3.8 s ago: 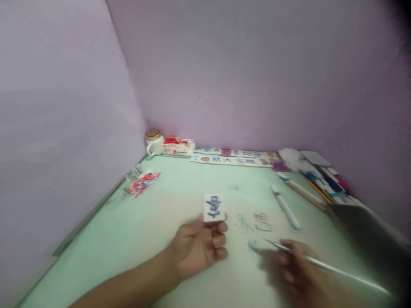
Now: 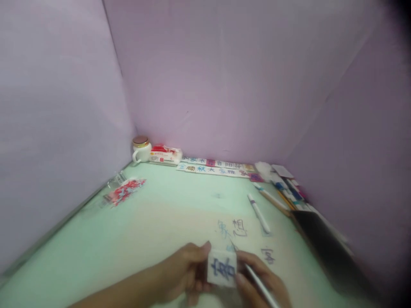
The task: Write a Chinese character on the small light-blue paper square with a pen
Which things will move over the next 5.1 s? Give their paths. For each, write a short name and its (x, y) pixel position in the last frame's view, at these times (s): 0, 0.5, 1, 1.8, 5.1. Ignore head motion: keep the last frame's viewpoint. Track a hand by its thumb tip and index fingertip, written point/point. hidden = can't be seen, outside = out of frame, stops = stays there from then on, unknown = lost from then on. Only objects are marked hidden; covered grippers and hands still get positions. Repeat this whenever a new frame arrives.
small light-blue and white square block with purple characters: (222, 268) (220, 266) (212, 287) (217, 283) (223, 277)
slim silver pen-shaped craft knife: (257, 281) (262, 288) outside outside (267, 270)
left hand: (211, 235)/(215, 277) (213, 236)/(215, 272) (216, 251)/(201, 285) (204, 284)/(222, 261) outside/(216, 262)
right hand: (236, 264)/(233, 255) (227, 279)/(229, 257) outside/(231, 286) (232, 294)/(230, 289) (251, 256)/(243, 250)

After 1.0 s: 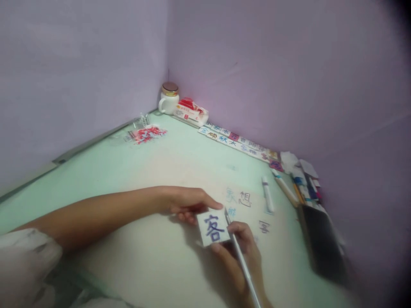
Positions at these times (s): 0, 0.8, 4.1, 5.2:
small light-blue and white square block with purple characters: (213, 228) (220, 226) (219, 227) (222, 222)
slim silver pen-shaped craft knife: (241, 259) (243, 260) (262, 235) (278, 238)
left hand: (225, 205)/(205, 223) (213, 222)/(228, 214) (212, 249)/(216, 215) (213, 232)/(222, 214)
right hand: (212, 241)/(228, 233) (228, 238)/(230, 233) (251, 221)/(242, 216) (254, 223)/(242, 225)

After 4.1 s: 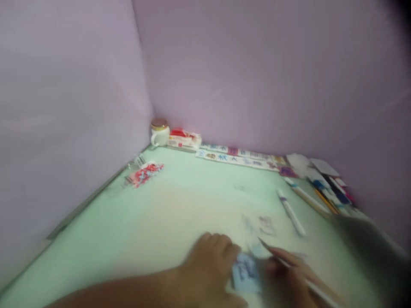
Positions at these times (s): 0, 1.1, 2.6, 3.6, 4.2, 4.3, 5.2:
small light-blue and white square block with purple characters: (246, 273) (247, 267) stops
slim silver pen-shaped craft knife: (302, 277) (327, 290) outside (303, 307) (307, 303) (305, 304) (300, 303)
left hand: outside/(238, 256) (240, 285)/(244, 257) (248, 294)/(232, 256) (245, 288)/(230, 260) (246, 286)/(231, 260) (244, 283)/(231, 260) (239, 276)/(230, 261)
right hand: (282, 260)/(269, 249) (287, 270)/(273, 273) (262, 271)/(264, 274) (262, 273)/(261, 269) (260, 273)/(258, 275) (259, 272)/(257, 273) (256, 271)/(252, 270)

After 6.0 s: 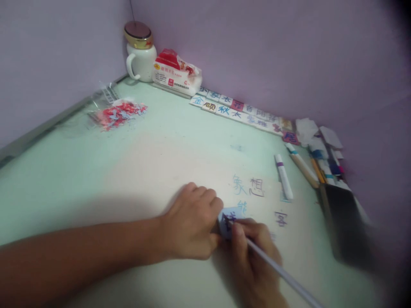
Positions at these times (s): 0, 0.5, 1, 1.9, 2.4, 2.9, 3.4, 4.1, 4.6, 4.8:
slim silver pen-shaped craft knife: (276, 266) (276, 268) (278, 268) (276, 265) (276, 267) (276, 269) (276, 269) (275, 270) (286, 266) (286, 267)
right hand: (236, 228)/(232, 234) (237, 228)/(232, 235) (237, 229)/(232, 236) (237, 228)/(232, 233) (237, 228)/(233, 235) (237, 230)/(232, 235) (236, 231)/(232, 238) (237, 232)/(233, 241) (245, 231)/(241, 237) (245, 232)/(240, 237)

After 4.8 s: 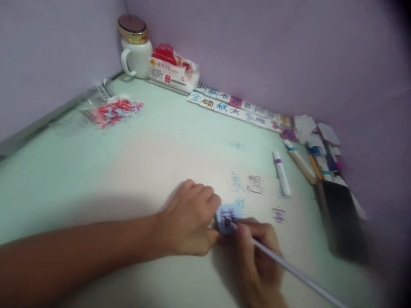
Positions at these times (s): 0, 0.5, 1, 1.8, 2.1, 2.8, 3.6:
slim silver pen-shaped craft knife: (283, 263) (280, 262) (276, 265) (271, 268) (271, 268) (269, 271) (285, 253)
right hand: (242, 229)/(237, 234) (238, 228)/(235, 233) (238, 227)/(234, 236) (236, 229)/(232, 236) (236, 230)/(231, 236) (234, 232)/(231, 241) (241, 227)/(238, 231)

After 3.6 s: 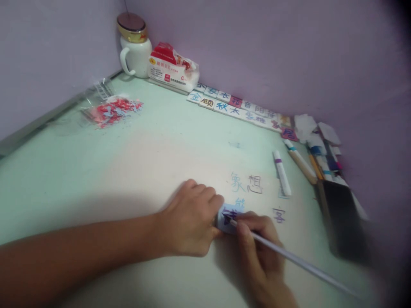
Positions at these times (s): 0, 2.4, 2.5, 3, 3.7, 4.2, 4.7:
slim silver pen-shaped craft knife: (286, 254) hidden hidden hidden (360, 285) (305, 263) (301, 255)

